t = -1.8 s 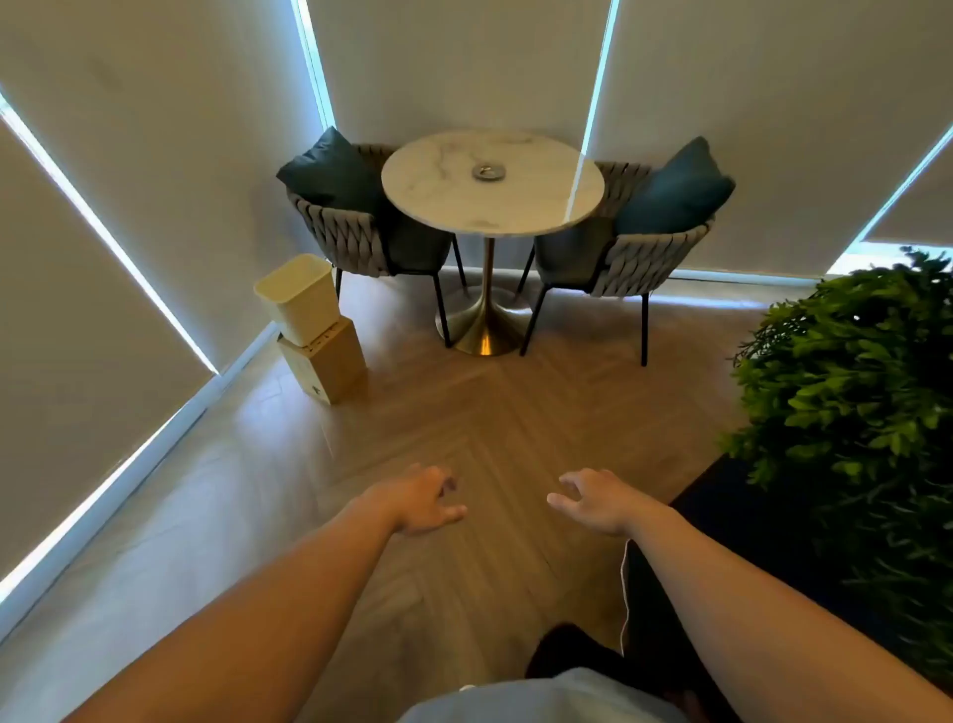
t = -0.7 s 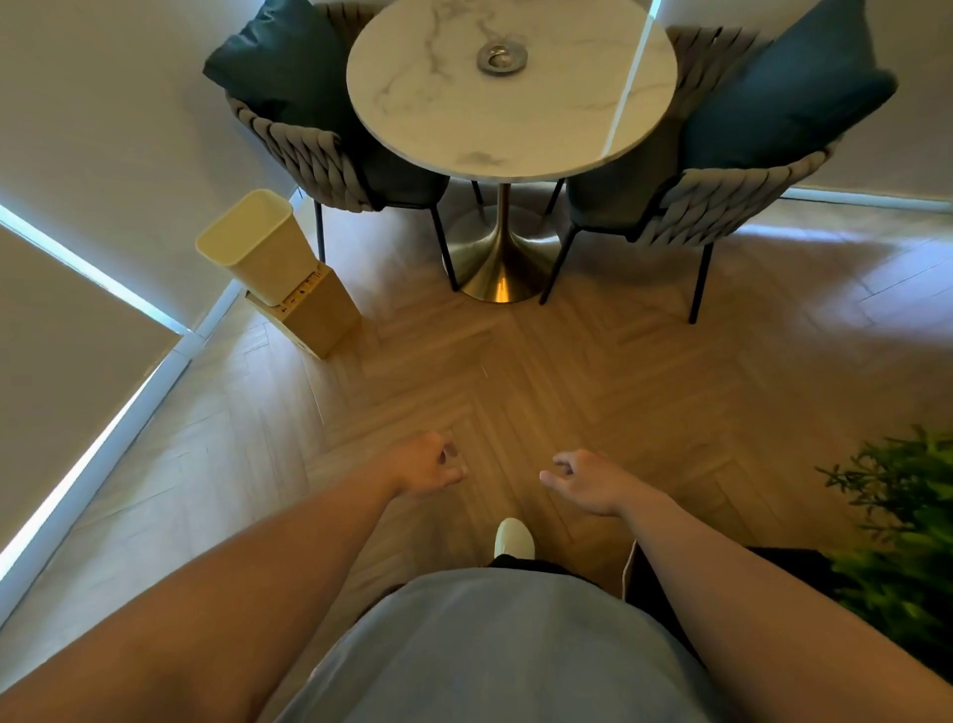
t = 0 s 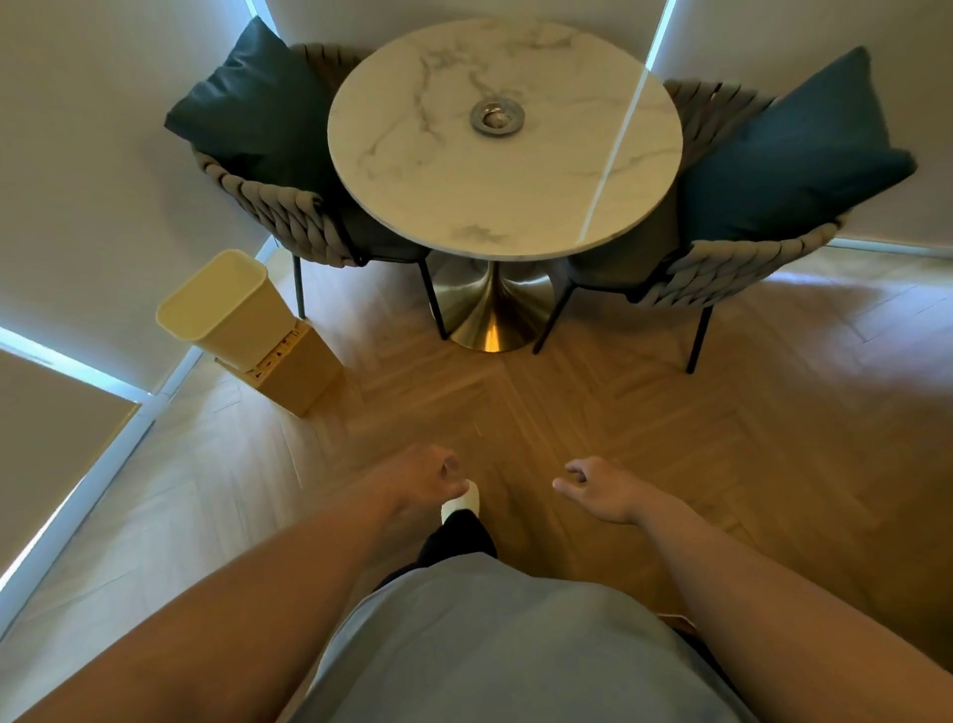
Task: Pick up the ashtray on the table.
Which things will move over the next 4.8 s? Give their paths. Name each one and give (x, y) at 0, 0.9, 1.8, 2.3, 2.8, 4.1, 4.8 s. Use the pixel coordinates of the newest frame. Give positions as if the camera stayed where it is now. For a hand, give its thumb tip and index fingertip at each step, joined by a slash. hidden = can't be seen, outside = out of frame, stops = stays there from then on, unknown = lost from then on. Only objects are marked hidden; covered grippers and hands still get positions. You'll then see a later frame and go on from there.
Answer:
left hand: (468, 482)/(457, 470) (456, 273)/(448, 274) (478, 158)/(468, 167) (465, 119)/(460, 126) (477, 113)/(468, 96) (494, 125)/(483, 98) (490, 132)/(482, 98)
right hand: (552, 479)/(567, 463) (515, 270)/(530, 273) (516, 154)/(525, 165) (508, 120)/(525, 133) (517, 113)/(533, 101) (506, 131)/(520, 95) (502, 133)/(517, 98)

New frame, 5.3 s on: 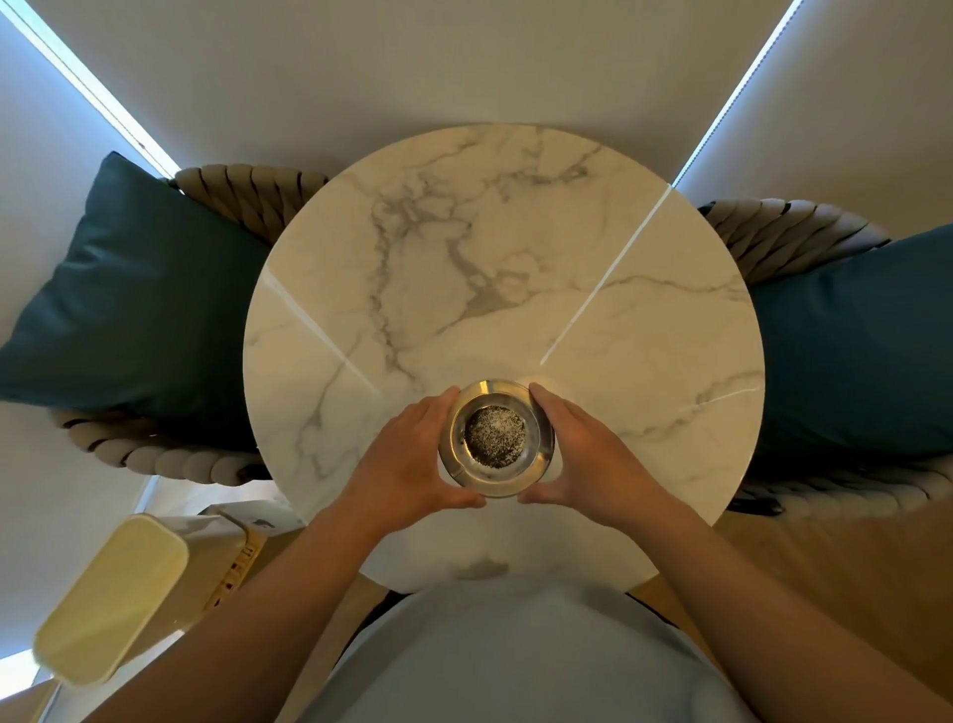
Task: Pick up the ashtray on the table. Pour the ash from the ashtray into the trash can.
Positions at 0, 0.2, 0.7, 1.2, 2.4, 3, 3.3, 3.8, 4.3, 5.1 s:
round metal ashtray: (496, 437) (487, 434) (451, 438) (436, 493) outside outside outside outside outside (87, 607)
left hand: (488, 505)/(461, 385) (477, 502)/(452, 380) (431, 502)/(430, 381) (421, 569)/(413, 439) outside outside outside outside outside (99, 635)/(35, 614)
right hand: (513, 501)/(531, 381) (499, 499)/(522, 379) (450, 505)/(498, 389) (443, 567)/(475, 437) outside outside outside outside outside (128, 583)/(130, 581)

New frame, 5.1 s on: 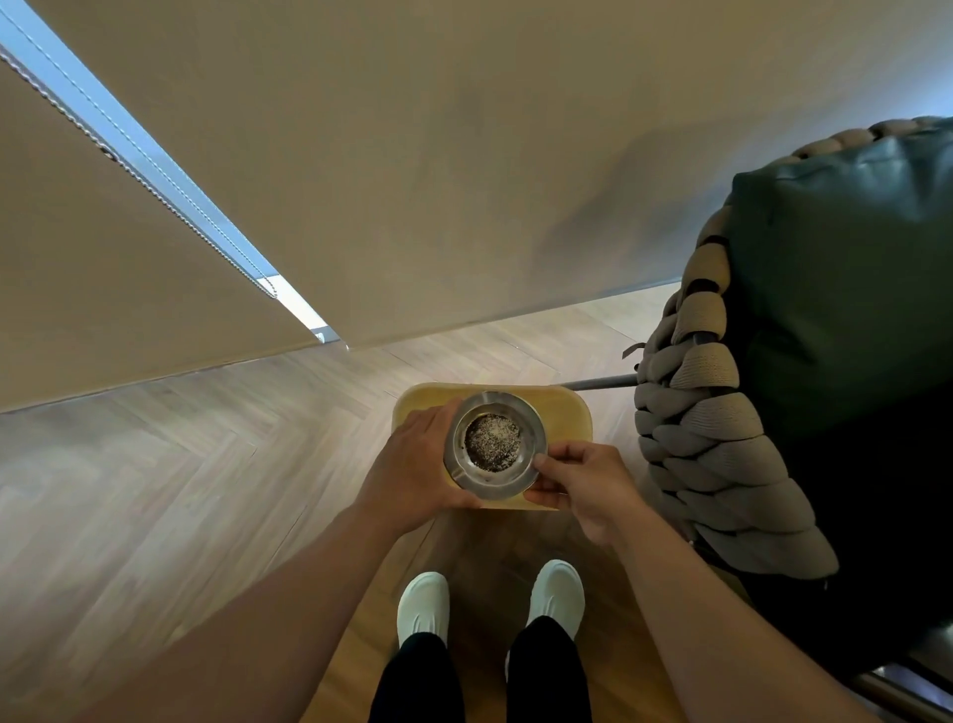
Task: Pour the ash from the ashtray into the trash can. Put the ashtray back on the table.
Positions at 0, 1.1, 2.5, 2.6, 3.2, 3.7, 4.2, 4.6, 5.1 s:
round metal ashtray: (494, 444) (504, 437) (509, 430) (511, 432) (507, 432) (496, 445) (496, 446) (493, 450) (480, 486)
left hand: (496, 503)/(473, 401) (431, 510)/(417, 380) (428, 512)/(419, 378) (428, 512)/(419, 379) (456, 497)/(436, 393) (485, 496)/(462, 398) (489, 504)/(467, 409) (490, 508)/(463, 405) (469, 583)/(444, 425)
right hand: (532, 464)/(531, 463) (540, 452)/(542, 446) (544, 450)/(538, 451) (543, 455)/(545, 445) (544, 459)/(546, 454) (537, 464)/(536, 459) (511, 490)/(538, 402) (500, 508)/(529, 401) (494, 565)/(533, 423)

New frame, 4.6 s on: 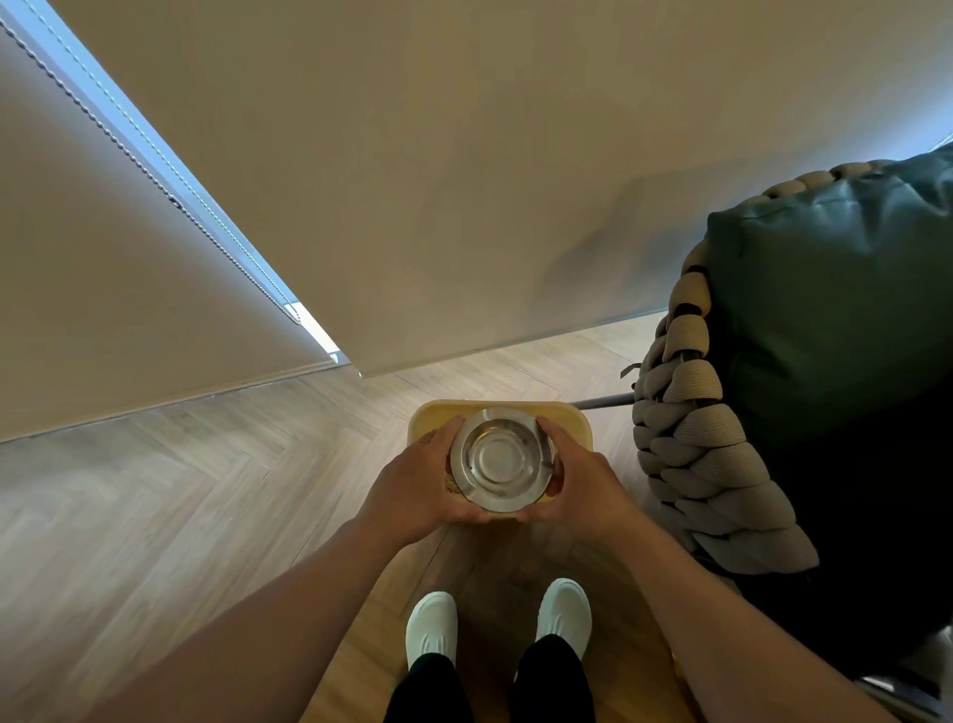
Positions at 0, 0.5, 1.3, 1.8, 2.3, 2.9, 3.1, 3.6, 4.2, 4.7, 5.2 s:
round metal ashtray: (502, 459) (493, 486) outside outside hidden hidden hidden outside outside outside outside
left hand: (500, 511)/(474, 418) (485, 569)/(461, 431) outside/(574, 698) unknown
right hand: (509, 512)/(534, 415) (506, 557)/(538, 430) outside outside unknown

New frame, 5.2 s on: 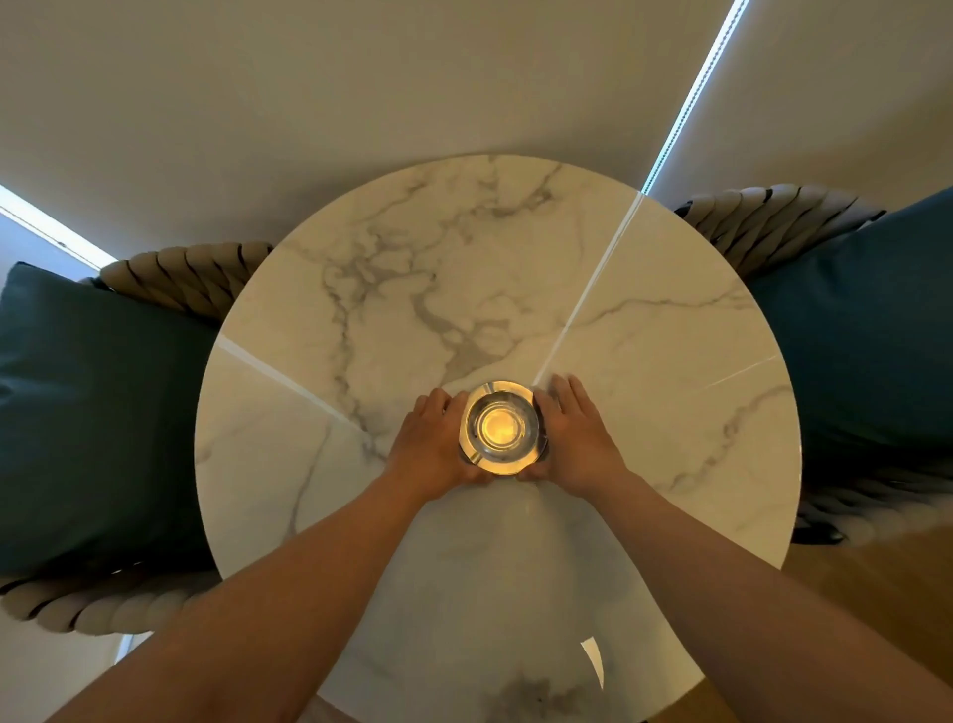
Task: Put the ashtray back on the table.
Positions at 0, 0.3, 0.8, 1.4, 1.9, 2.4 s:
left hand: (494, 479)/(469, 403) (496, 483)/(465, 391) (498, 496)/(453, 419) (496, 493)/(449, 430) (503, 489)/(456, 427) (494, 474)/(454, 410)

